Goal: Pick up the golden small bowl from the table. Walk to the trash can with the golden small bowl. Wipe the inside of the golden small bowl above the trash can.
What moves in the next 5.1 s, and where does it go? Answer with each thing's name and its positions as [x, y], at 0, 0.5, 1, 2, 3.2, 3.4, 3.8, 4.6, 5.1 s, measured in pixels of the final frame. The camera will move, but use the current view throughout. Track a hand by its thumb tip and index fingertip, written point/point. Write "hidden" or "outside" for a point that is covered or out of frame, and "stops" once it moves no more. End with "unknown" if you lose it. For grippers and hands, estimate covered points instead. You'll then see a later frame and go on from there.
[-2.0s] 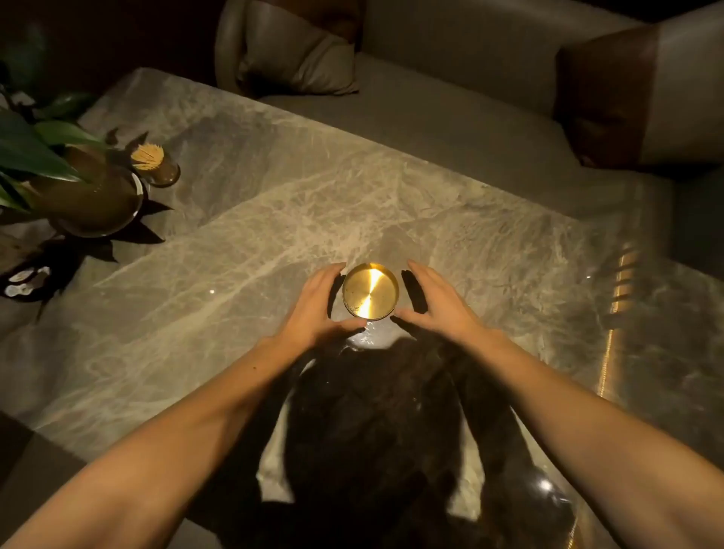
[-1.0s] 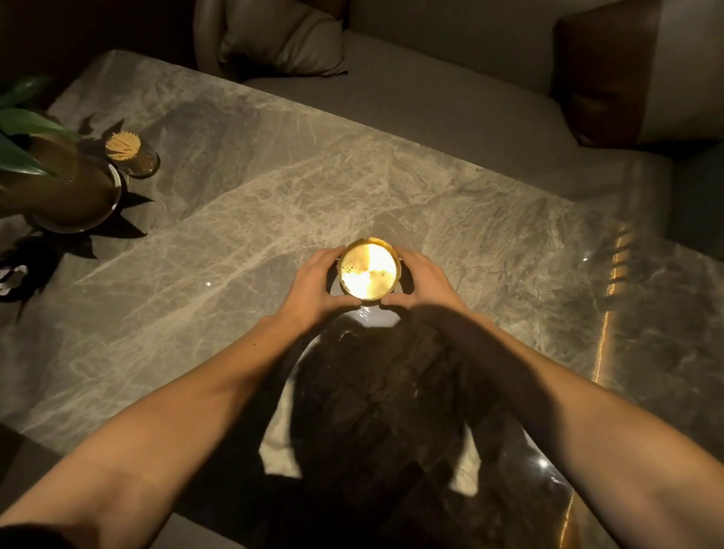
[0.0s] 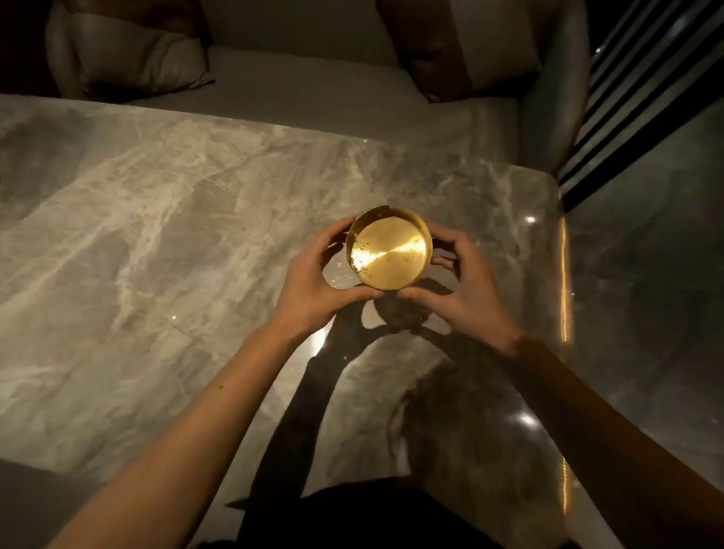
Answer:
small golden metal bowl: [389, 248] [502, 294] [489, 300] [688, 369] [561, 379] [541, 377] [520, 370] [509, 370] [513, 369]
left hand: [384, 294]/[358, 224] [462, 337]/[450, 271] [460, 347]/[448, 276] [682, 398]/[639, 344] [562, 384]/[548, 374] [539, 378]/[526, 373] [513, 368]/[504, 368] [505, 373]/[491, 358] [516, 391]/[500, 353]
right hand: [398, 298]/[420, 232] [534, 338]/[534, 276] [494, 349]/[520, 280] [711, 398]/[700, 358] [576, 390]/[568, 382] [556, 382]/[549, 379] [532, 370]/[525, 371] [521, 374]/[518, 368] [528, 375]/[520, 371]

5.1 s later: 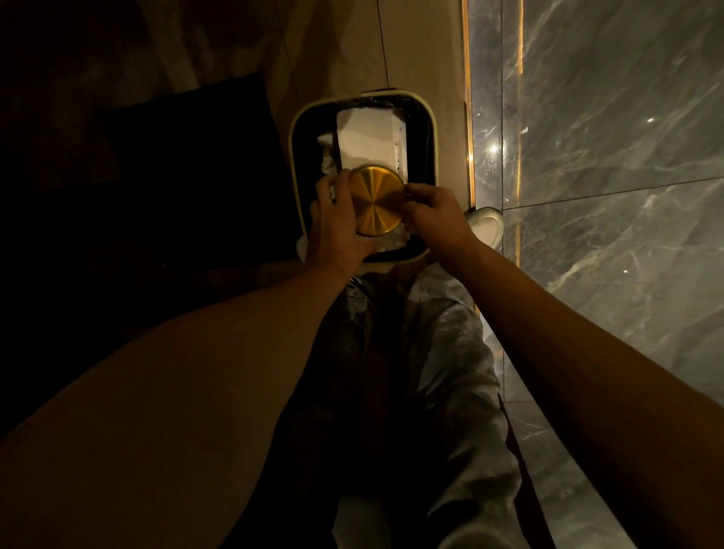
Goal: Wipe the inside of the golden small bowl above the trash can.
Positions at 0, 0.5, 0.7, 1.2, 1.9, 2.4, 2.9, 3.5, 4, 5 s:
small golden metal bowl: [376, 200] [384, 206] [386, 200] [380, 185] [379, 183] [371, 180] [376, 173] [378, 179] [378, 194] [380, 187]
left hand: [385, 246]/[345, 173] [396, 248]/[360, 172] [399, 242]/[358, 164] [404, 228]/[364, 152] [402, 227]/[369, 150] [396, 226]/[366, 152] [400, 221]/[369, 145] [404, 228]/[372, 150] [404, 238]/[369, 170] [405, 232]/[366, 161]
right hand: [405, 206]/[396, 198] [405, 203]/[398, 196] [406, 195]/[402, 182] [391, 176]/[395, 129] [390, 175]/[395, 124] [376, 183]/[377, 133] [377, 187]/[379, 137] [385, 189]/[384, 141] [386, 172]/[385, 121] [392, 179]/[396, 138]

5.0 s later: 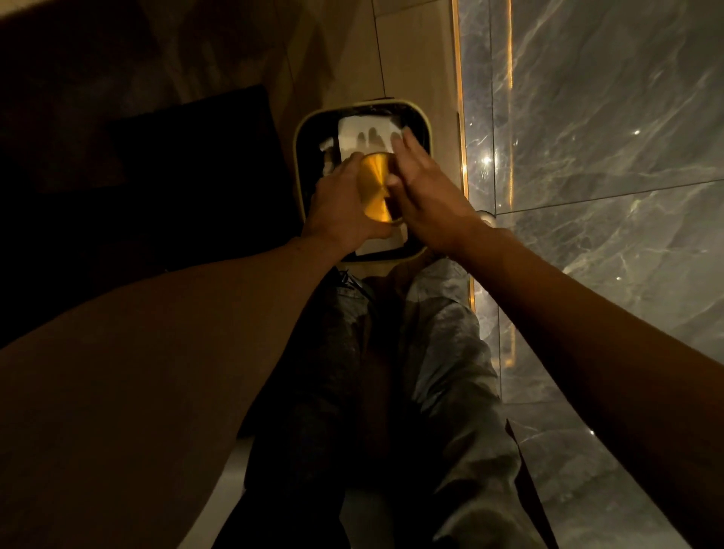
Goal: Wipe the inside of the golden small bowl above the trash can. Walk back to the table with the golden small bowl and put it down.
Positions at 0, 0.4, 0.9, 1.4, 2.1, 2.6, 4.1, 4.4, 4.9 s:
small golden metal bowl: [379, 188] [385, 168] [409, 191] hidden hidden hidden outside outside outside
left hand: [403, 229]/[366, 164] [413, 200]/[379, 178] [341, 143]/[367, 170] unknown
right hand: [390, 179]/[394, 143] [433, 160]/[413, 138] [479, 146]/[446, 131] unknown

